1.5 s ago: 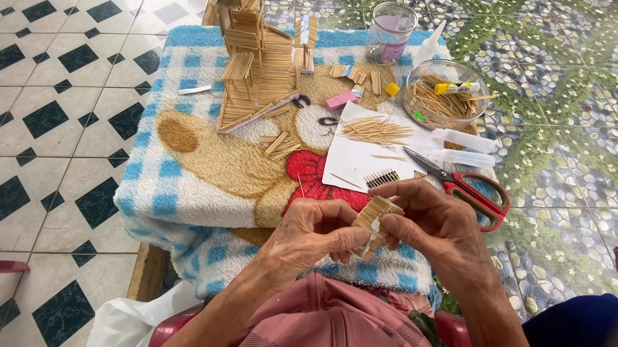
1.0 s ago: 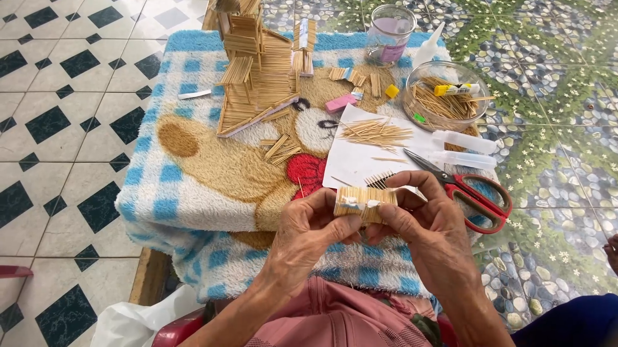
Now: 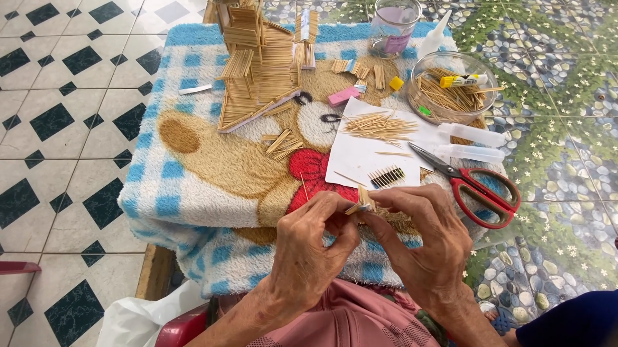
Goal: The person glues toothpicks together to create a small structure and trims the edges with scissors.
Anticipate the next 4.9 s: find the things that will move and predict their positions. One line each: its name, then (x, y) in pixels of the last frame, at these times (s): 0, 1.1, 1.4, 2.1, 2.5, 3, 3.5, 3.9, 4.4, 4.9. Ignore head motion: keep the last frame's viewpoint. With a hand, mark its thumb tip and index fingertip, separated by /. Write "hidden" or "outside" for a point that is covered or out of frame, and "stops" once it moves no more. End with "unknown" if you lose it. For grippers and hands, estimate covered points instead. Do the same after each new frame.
small toothpick roof piece: (360, 202) (346, 218) (351, 210) (364, 202) (367, 202) (366, 204) (364, 205) (364, 207) (364, 202) (364, 199)
left hand: (357, 223)/(359, 211) (344, 208)/(345, 207) (342, 204)/(347, 200) (361, 221)/(360, 208) (365, 222)/(364, 209) (365, 223)/(362, 210) (367, 226)/(362, 213) (369, 227)/(362, 216) (364, 222)/(362, 214) (361, 220)/(363, 210)
right hand: (364, 218)/(377, 194) (370, 233)/(380, 222) (395, 223)/(400, 217) (369, 222)/(384, 211) (372, 224)/(381, 209) (367, 222)/(380, 201) (375, 219)/(382, 214) (376, 225)/(385, 217) (371, 222)/(384, 213) (370, 218)/(381, 208)

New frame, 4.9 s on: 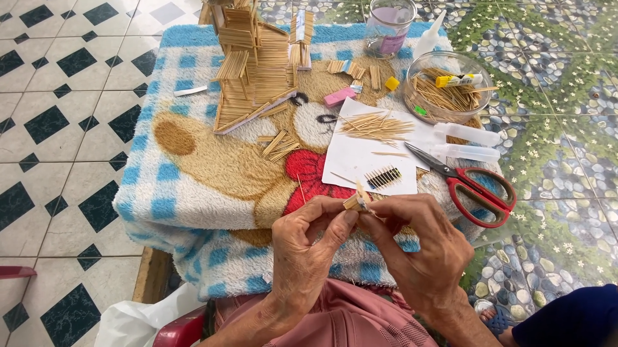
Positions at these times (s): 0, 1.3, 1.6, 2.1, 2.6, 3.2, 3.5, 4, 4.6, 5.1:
small toothpick roof piece: (358, 200) (337, 188) (326, 180) (317, 175) (315, 180) (314, 182) (316, 182) (324, 185) (338, 194) (349, 202)
red-handled scissors: (461, 180) (471, 203) (421, 227) (395, 225) (391, 226) (387, 226) (386, 225) (466, 195) (466, 173) (461, 190)
left hand: (356, 221)/(358, 211) (325, 195)/(327, 182) (315, 193)/(310, 184) (313, 191)/(308, 181) (312, 192)/(305, 185) (309, 192)/(307, 187) (313, 192)/(310, 186) (315, 194)/(309, 189) (327, 203)/(322, 197) (339, 211)/(335, 199)
right hand: (364, 220)/(375, 209) (487, 246)/(491, 206) (428, 256)/(451, 217) (400, 251)/(423, 219) (401, 249)/(424, 223) (403, 244)/(421, 221) (397, 249)/(419, 220) (465, 216)/(481, 200) (462, 192)/(470, 175) (455, 191)/(458, 183)

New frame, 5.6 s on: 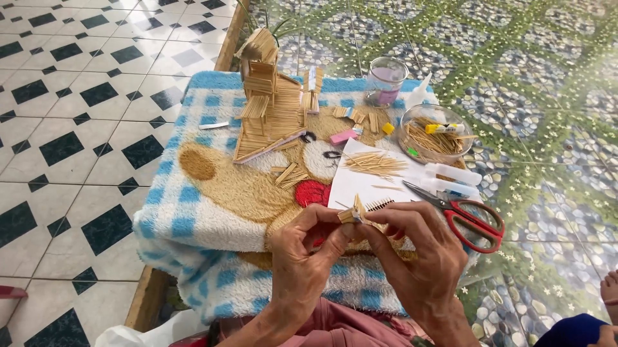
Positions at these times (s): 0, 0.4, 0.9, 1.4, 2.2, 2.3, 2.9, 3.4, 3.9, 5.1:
right hand: (363, 231)/(374, 219) (362, 236)/(372, 226) (363, 234)/(375, 225) (362, 236)/(371, 225) (370, 232)/(383, 228) (367, 238)/(372, 230) (361, 230)/(366, 216) stops

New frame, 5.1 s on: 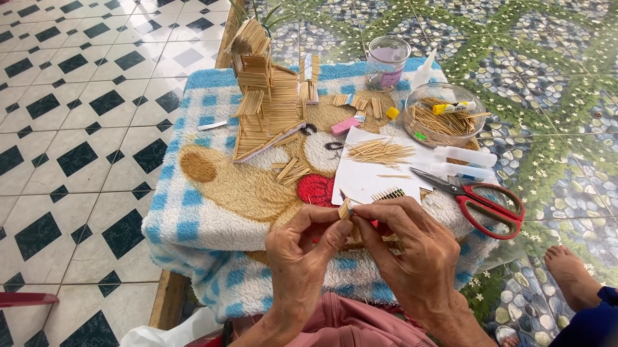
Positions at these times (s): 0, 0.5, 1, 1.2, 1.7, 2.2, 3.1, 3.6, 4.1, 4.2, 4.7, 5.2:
small toothpick roof piece: (346, 207) (347, 208) (348, 207) (350, 210) (353, 217) (347, 229) (351, 231) (352, 232) (347, 229) (345, 226) (338, 210) (347, 229)
left hand: (352, 231)/(347, 217) (353, 230)/(348, 220) (357, 231)/(350, 217) (358, 230)/(351, 218) (344, 223)/(346, 214) (336, 216)/(335, 225) (347, 231)/(348, 227) (347, 231)/(345, 230) (340, 227)/(337, 229) stops
right hand: (356, 225)/(359, 210) (354, 226)/(360, 210) (355, 226)/(360, 212) (356, 226)/(361, 211) (368, 221)/(375, 209) (368, 229)/(359, 222) (364, 229)/(363, 220) (362, 228)/(365, 218) (361, 230)/(356, 218) (362, 226)/(358, 216) (353, 229)/(352, 213) (371, 222)/(370, 208)

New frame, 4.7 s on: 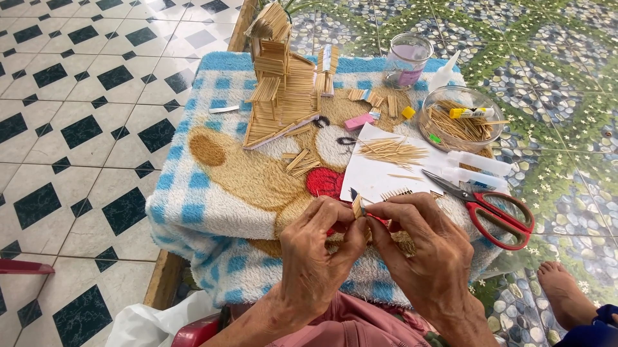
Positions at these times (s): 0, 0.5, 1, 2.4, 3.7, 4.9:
small toothpick roof piece: (357, 205) (365, 225) (371, 209) (354, 208) (361, 221) (359, 223)
left hand: (365, 224)/(358, 225) (359, 226)/(357, 227) (373, 231)/(368, 223) (358, 215)/(349, 227) (358, 221)/(358, 218) (354, 218)/(353, 218)
right hand: (371, 226)/(372, 210) (390, 220)/(391, 206) (377, 230)/(381, 217) (366, 234)/(370, 222) (371, 228)/(377, 218) (370, 225)/(376, 216)

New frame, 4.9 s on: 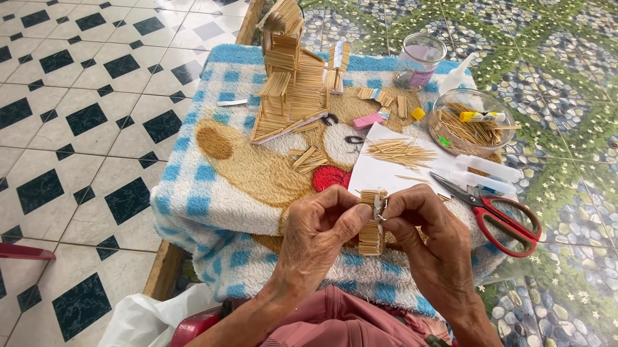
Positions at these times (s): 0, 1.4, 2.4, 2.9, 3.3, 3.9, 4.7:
small toothpick roof piece: (372, 222) (368, 207) (394, 212) (380, 208) (368, 206) (374, 207) (366, 214)
left hand: (368, 217)/(366, 216) (356, 212)/(356, 202) (386, 248)/(378, 180) (372, 225)/(367, 191) (374, 226)/(368, 191) (379, 231)/(374, 180) (374, 237)/(382, 207)
right hand: (383, 225)/(390, 215) (415, 239)/(417, 218) (421, 214)/(432, 186) (396, 220)/(409, 191) (380, 226)/(389, 212) (378, 228)/(395, 208) (375, 232)/(387, 217)

